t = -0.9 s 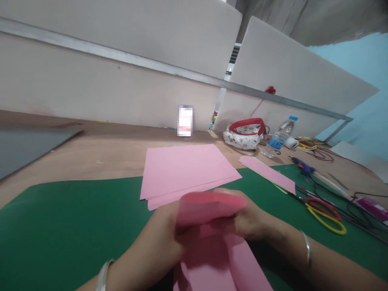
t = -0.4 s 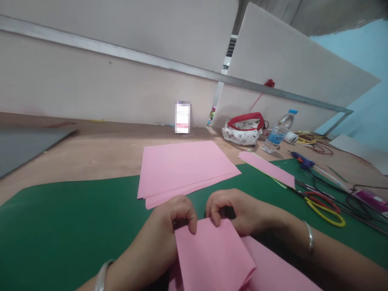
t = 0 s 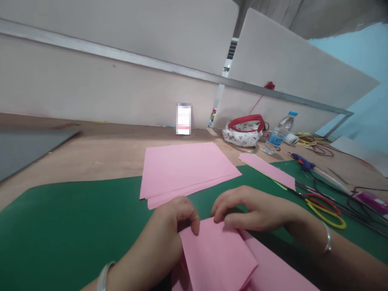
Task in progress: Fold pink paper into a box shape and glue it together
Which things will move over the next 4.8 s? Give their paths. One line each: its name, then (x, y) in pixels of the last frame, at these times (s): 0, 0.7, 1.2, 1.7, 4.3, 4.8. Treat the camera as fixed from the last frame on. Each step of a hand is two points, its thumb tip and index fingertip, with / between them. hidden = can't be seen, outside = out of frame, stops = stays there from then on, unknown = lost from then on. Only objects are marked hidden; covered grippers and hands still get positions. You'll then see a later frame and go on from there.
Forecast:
folded pink paper: (221, 260) (214, 272) (217, 283) outside (208, 274) (211, 278)
left hand: (189, 235)/(196, 239) (187, 246)/(203, 233) (185, 238)/(203, 237) (201, 253)/(214, 226) (187, 256)/(196, 272) (199, 262)/outside
right hand: (227, 226)/(218, 231) (218, 239)/(214, 233) (223, 241)/(219, 240) (220, 258)/(222, 253) (205, 241)/(208, 255) (202, 252)/(215, 262)

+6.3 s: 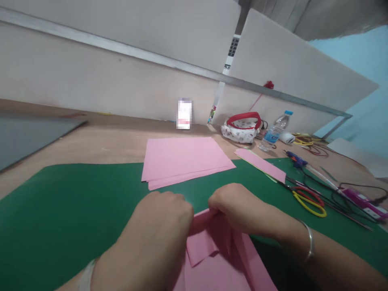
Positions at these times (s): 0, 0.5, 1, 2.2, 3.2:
folded pink paper: (215, 257) (214, 264) (219, 271) (210, 265) (208, 273)
right hand: (223, 213)/(223, 219) (227, 212)/(228, 221) (221, 213)/(222, 222) (226, 214)/(221, 216) (215, 212)/(216, 219)

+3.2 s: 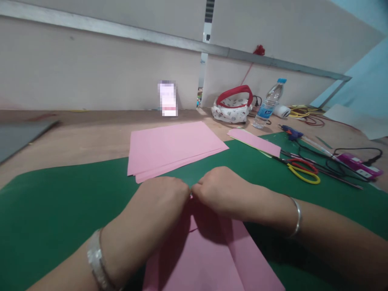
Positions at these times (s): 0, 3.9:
folded pink paper: (203, 251) (275, 202)
left hand: (190, 198)/(184, 197) (216, 191)/(229, 176)
right hand: (207, 194)/(208, 201) (224, 186)/(213, 183)

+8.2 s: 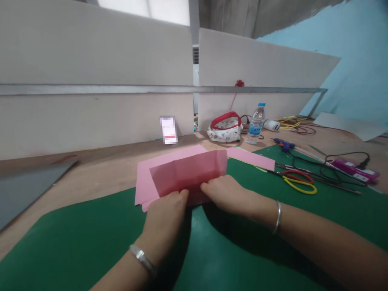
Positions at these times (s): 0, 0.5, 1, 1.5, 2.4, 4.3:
folded pink paper: (191, 178) (192, 173) (193, 177) (191, 175) (194, 182) (181, 191)
left hand: (179, 201)/(185, 203) (182, 190)/(184, 193) (182, 216)/(186, 217) (181, 209)/(189, 196) (190, 215)/(196, 216) unknown
right hand: (209, 192)/(208, 197) (205, 190)/(202, 191) (203, 205)/(205, 209) unknown

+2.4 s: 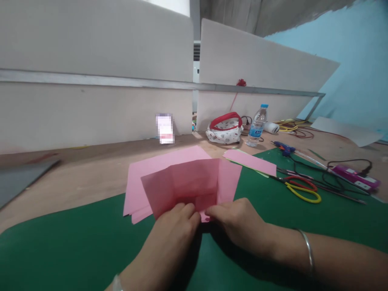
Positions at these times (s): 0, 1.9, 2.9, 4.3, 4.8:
folded pink paper: (193, 189) (179, 201) (182, 203) (176, 197) (180, 190)
right hand: (216, 216)/(210, 219) (217, 217)/(216, 215) (216, 226)/(210, 215) (215, 209)/(209, 212) (216, 207)/(212, 213)

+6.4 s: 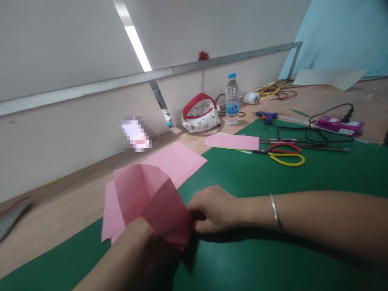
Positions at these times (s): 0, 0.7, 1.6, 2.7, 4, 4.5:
folded pink paper: (153, 204) (149, 202) (159, 191) (162, 187) (163, 200) (170, 192)
right hand: (194, 226)/(198, 224) (190, 228)/(196, 224) (192, 221)/(199, 222) (192, 211)/(195, 208) (203, 208)/(201, 211) (211, 215)/(210, 212)

